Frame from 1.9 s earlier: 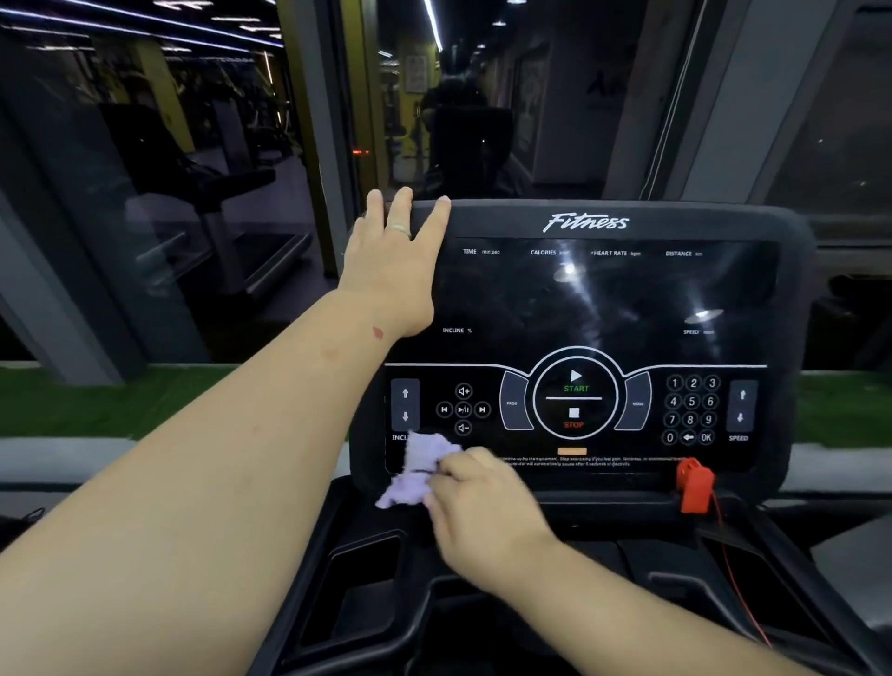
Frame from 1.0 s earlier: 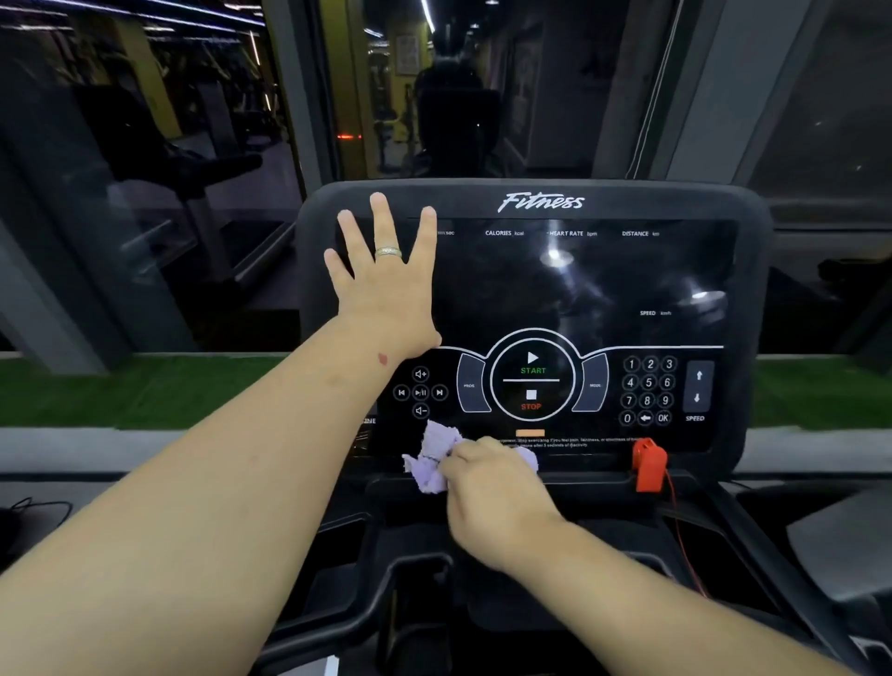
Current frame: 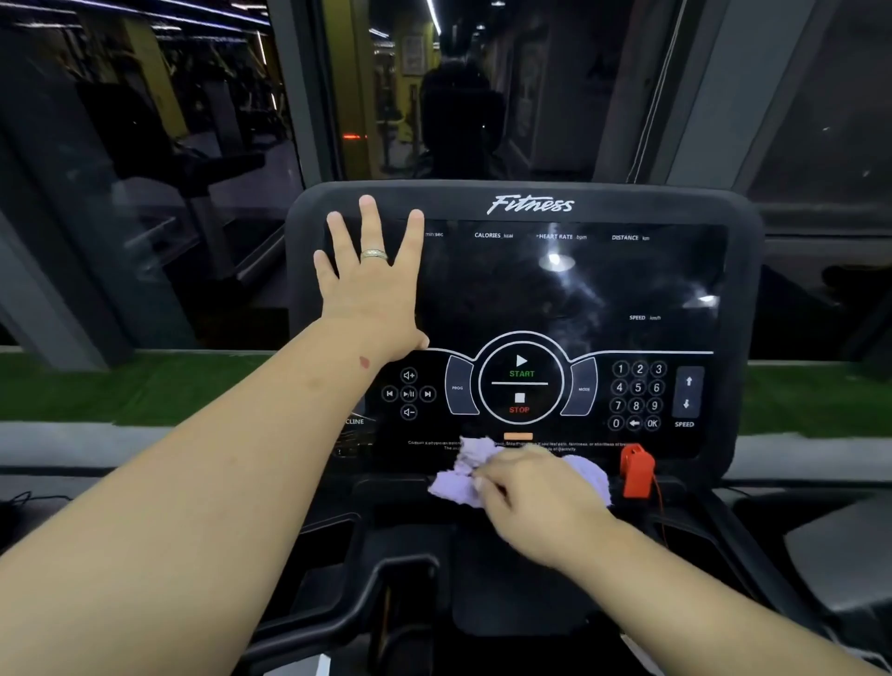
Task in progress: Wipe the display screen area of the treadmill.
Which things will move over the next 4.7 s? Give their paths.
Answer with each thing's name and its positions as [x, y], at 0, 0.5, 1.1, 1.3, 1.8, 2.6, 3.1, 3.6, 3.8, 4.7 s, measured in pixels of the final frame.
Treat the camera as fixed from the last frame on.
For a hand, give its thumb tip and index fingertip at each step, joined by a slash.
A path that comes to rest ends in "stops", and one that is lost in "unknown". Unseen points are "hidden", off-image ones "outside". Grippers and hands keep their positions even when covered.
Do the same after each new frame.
purple towel: [471, 470] [506, 464] [464, 469] [524, 460] [576, 383] [639, 365] [647, 377] [656, 349] [651, 347] [579, 454]
red safety clip with cord: [637, 471] [637, 471] [637, 471] [637, 471] [637, 471] [637, 471] [639, 476] [638, 472] [616, 470] [528, 472]
left hand: [426, 341]/[413, 209] [419, 339]/[442, 222] [499, 364]/[484, 228] [500, 364]/[484, 231] [500, 362]/[484, 231] [638, 430]/[622, 373] [636, 482]/[630, 453] [644, 475]/[634, 458] [620, 472]/[613, 455] [533, 478]/[529, 452]
right hand: [482, 480]/[486, 496] [507, 474]/[508, 487] [479, 485]/[473, 487] [545, 466]/[538, 472] [601, 427]/[585, 398] [666, 386]/[637, 370] [683, 421]/[654, 374] [692, 358]/[659, 323] [686, 360]/[658, 321] [628, 481]/[597, 471]

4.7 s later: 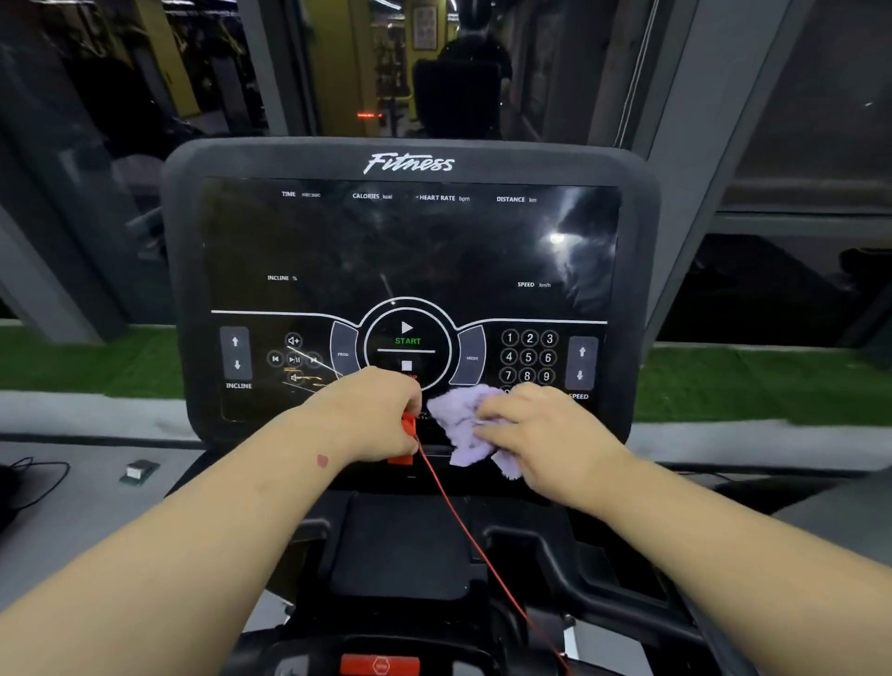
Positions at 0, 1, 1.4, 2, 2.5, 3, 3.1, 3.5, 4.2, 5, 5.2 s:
purple towel: [468, 424] [496, 423] [537, 439] [575, 452] [581, 439] [565, 440] [569, 434] [552, 403] [500, 428] [489, 430] [510, 306]
left hand: [410, 445]/[413, 420] [452, 360]/[475, 263] [450, 360]/[473, 262] [451, 362]/[474, 263] [453, 360]/[475, 260] [452, 360]/[474, 261] [452, 360]/[473, 262] [451, 359]/[473, 263] [452, 356]/[471, 263] [451, 357]/[471, 265] [423, 342]/[459, 268]
right hand: [511, 452]/[487, 441] [444, 473]/[438, 469] [580, 465]/[537, 456] [602, 453]/[576, 435] [605, 431]/[575, 418] [604, 450]/[571, 429] [604, 428]/[571, 415] [582, 387]/[554, 380] [528, 460]/[490, 454] [508, 460]/[476, 455] [546, 328]/[511, 323]

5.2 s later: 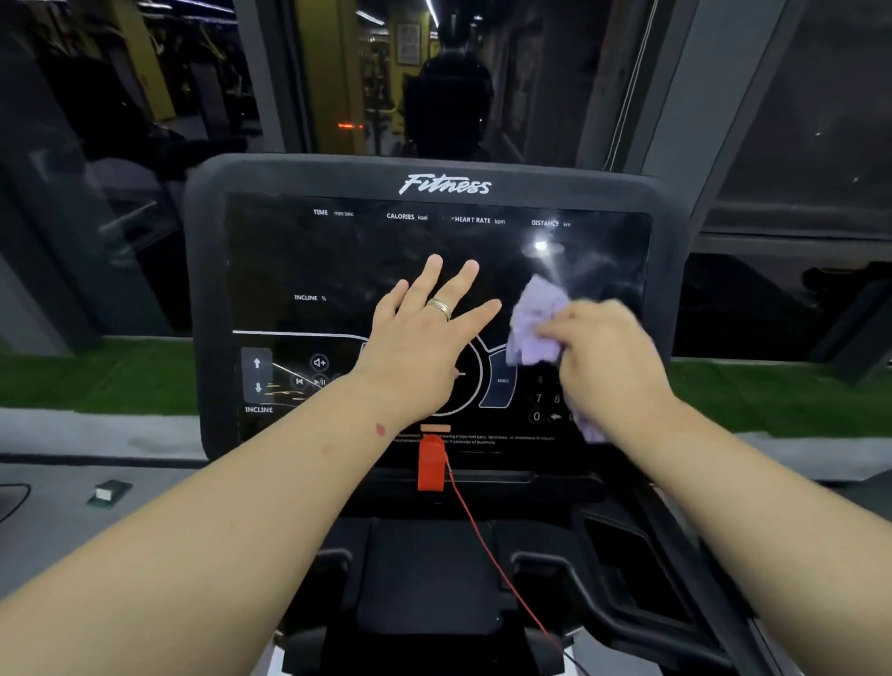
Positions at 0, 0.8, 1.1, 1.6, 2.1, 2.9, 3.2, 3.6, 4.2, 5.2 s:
purple towel: [541, 329] [371, 385] [373, 390] [390, 388] [399, 389] [443, 331] [397, 429] [365, 366] [390, 464] [374, 562]
red safety clip with cord: [432, 461] [432, 461] [432, 465] [530, 470] [536, 468] stops
left hand: [454, 365]/[494, 291] [339, 390]/[361, 386] [338, 395]/[366, 387] [355, 402]/[373, 401] [358, 416]/[387, 398] [343, 425]/[372, 388] [318, 413]/[327, 318] [323, 405]/[309, 306] [317, 437]/[323, 355] [323, 478]/[351, 470]
right hand: [579, 351]/[542, 346] [427, 439]/[411, 430] [419, 449]/[412, 428] [518, 457]/[507, 446] [527, 453]/[514, 439] [489, 340]/[468, 325] [427, 429]/[410, 429] [391, 381]/[379, 382] [430, 472]/[396, 458] [395, 568]/[386, 565]

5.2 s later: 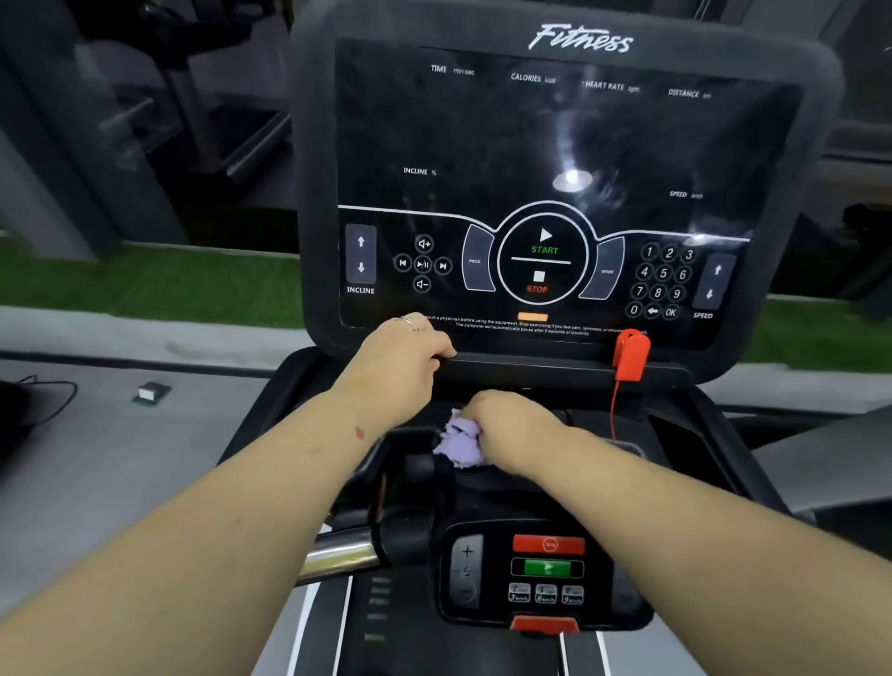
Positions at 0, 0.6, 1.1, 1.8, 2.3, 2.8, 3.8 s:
purple towel: [461, 439] [479, 484] [541, 493] [523, 557] [600, 583] [582, 551] [516, 516]
left hand: [426, 359]/[451, 353] [416, 365]/[447, 350] [453, 403]/[453, 353] [482, 455]/[483, 439] [459, 496]/[481, 480] [487, 499]/[487, 499] [471, 553]/[477, 502]
right hand: [482, 445]/[472, 443] [518, 483]/[500, 506] [589, 495]/[581, 516] [563, 581]/[524, 599] [631, 591]/[609, 615] [642, 583]/[598, 565] [540, 518]/[522, 531]

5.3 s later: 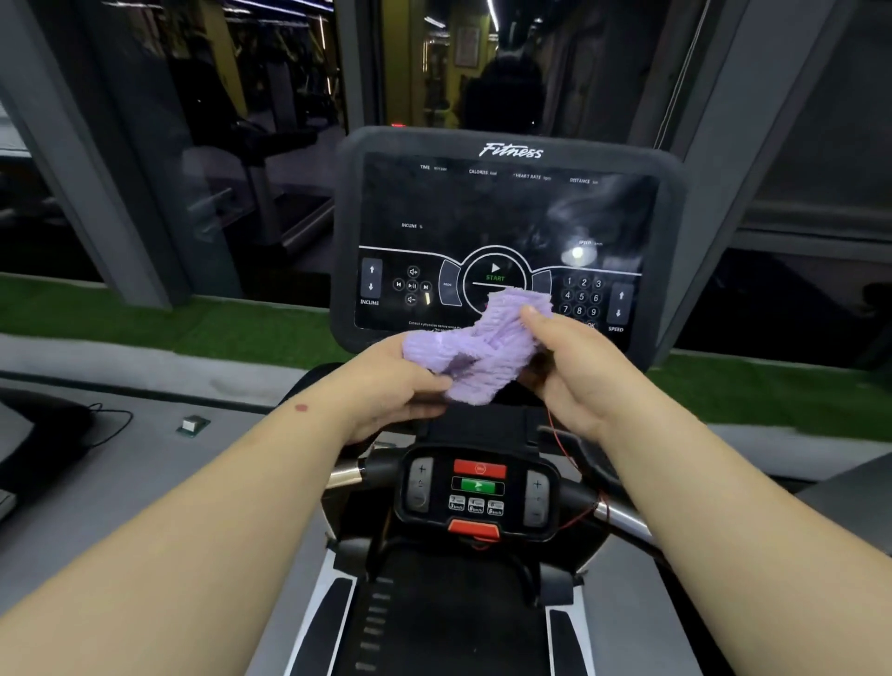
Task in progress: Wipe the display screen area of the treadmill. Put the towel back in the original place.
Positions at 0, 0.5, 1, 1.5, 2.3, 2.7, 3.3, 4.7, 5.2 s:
purple towel: [481, 348] [475, 327] [472, 362] [457, 356] [451, 349] [467, 344] [474, 314] hidden hidden
left hand: [451, 389]/[469, 353] [462, 283]/[490, 314] [422, 283]/[444, 280] [419, 242]/[447, 265] [435, 310]/[436, 314] [456, 317]/[470, 308] [437, 278]/[449, 282] unknown
right hand: [518, 314]/[497, 321] [514, 277]/[491, 257] [477, 328]/[465, 323] [472, 313]/[462, 310] [529, 357]/[460, 350] [544, 329]/[484, 312] [485, 299]/[480, 287] unknown

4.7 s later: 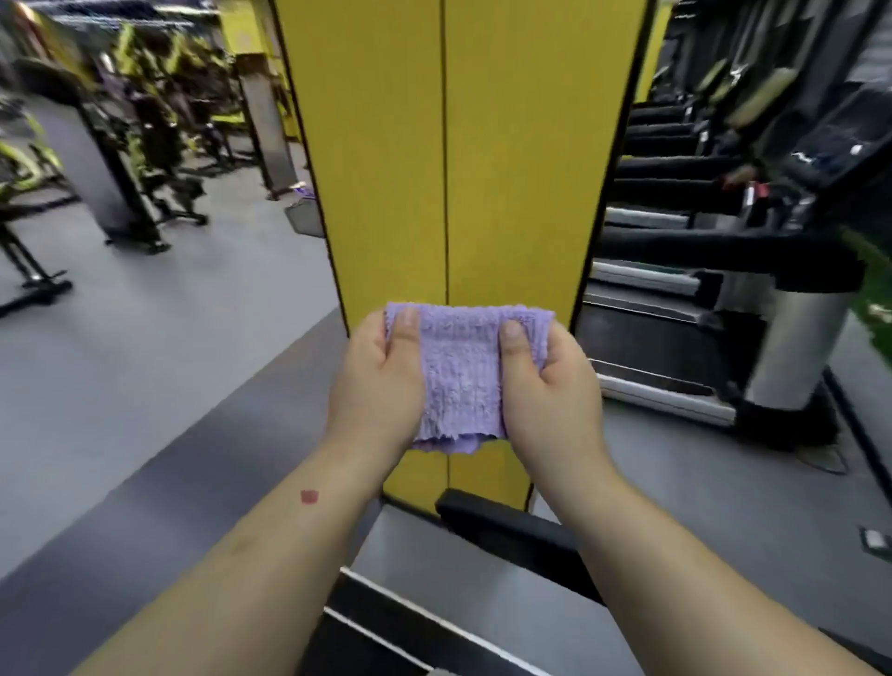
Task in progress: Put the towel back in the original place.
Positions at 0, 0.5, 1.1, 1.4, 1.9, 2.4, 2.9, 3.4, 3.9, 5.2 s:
purple towel: [463, 374] outside outside outside outside [94, 239] [195, 200] [249, 209] [266, 244] [320, 266]
left hand: [404, 303]/[424, 330] outside outside outside outside [67, 218]/[79, 226] [186, 181]/[191, 188] [259, 191]/[257, 197] [282, 227]/[283, 229] [329, 251]/[320, 255]
right hand: [514, 325]/[496, 340] [4, 321]/outside outside outside outside [105, 220]/[105, 229] [203, 189]/[203, 195] [248, 200]/[251, 201] [261, 235]/[264, 238] [324, 268]/[332, 263]

